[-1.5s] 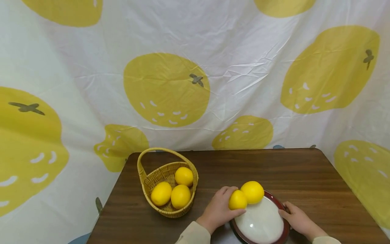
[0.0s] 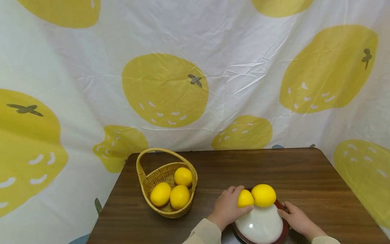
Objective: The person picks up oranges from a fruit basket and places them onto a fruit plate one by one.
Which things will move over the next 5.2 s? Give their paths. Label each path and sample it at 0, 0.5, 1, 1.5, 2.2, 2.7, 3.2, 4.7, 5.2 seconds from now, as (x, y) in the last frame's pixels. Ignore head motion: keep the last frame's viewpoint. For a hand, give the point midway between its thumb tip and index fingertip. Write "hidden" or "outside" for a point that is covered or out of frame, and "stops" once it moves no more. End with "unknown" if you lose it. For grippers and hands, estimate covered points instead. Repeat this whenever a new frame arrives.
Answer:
left hand: (242, 191) (240, 191) (234, 189) (228, 189) (220, 189) (213, 189) (206, 188) (183, 188) (183, 187)

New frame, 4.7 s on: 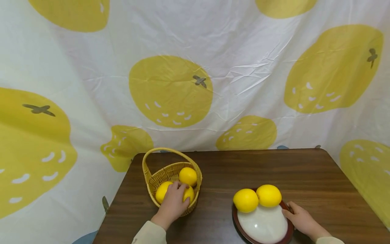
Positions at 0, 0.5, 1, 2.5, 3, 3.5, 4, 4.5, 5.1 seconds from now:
yellow citrus fruit: (185, 196) (185, 195) (185, 194) (184, 191) (186, 189) (186, 189) (187, 188) (187, 189) (189, 191)
left hand: (188, 188) (188, 187) (191, 185) (191, 186) (191, 183) (190, 180) (190, 181) (190, 182) (191, 185)

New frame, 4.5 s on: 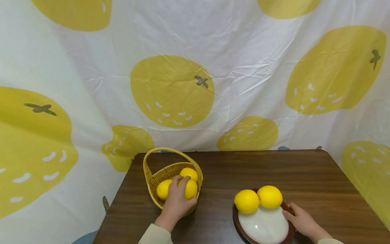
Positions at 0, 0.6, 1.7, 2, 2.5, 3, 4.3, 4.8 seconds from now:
yellow citrus fruit: (188, 189) (189, 192) (204, 196) (210, 200) (221, 204) (228, 209) (248, 219) (251, 219)
left hand: (190, 182) (192, 186) (206, 190) (212, 194) (222, 198) (231, 204) (247, 214) (251, 214)

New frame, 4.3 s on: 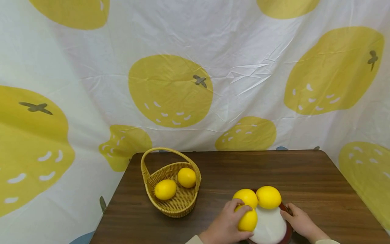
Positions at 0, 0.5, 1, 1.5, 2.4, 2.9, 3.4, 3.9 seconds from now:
yellow citrus fruit: (246, 219) (249, 219) (254, 219) (259, 220) (263, 220) (268, 221) (271, 220) (275, 220)
left hand: (246, 215) (249, 214) (253, 214) (258, 215) (263, 216) (267, 215) (272, 214) (275, 214)

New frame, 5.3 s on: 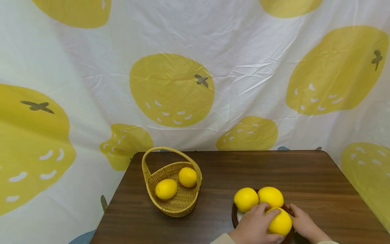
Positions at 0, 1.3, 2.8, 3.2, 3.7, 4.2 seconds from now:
left hand: (273, 216) (259, 219) (238, 212) (231, 205) (221, 199) (217, 195)

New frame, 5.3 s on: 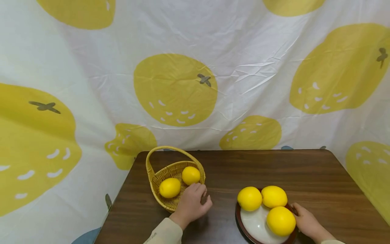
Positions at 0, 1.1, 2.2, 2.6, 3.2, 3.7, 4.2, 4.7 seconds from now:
left hand: (202, 192) (191, 179) (179, 181) (175, 180) (175, 179) (178, 181) (180, 183) (181, 181)

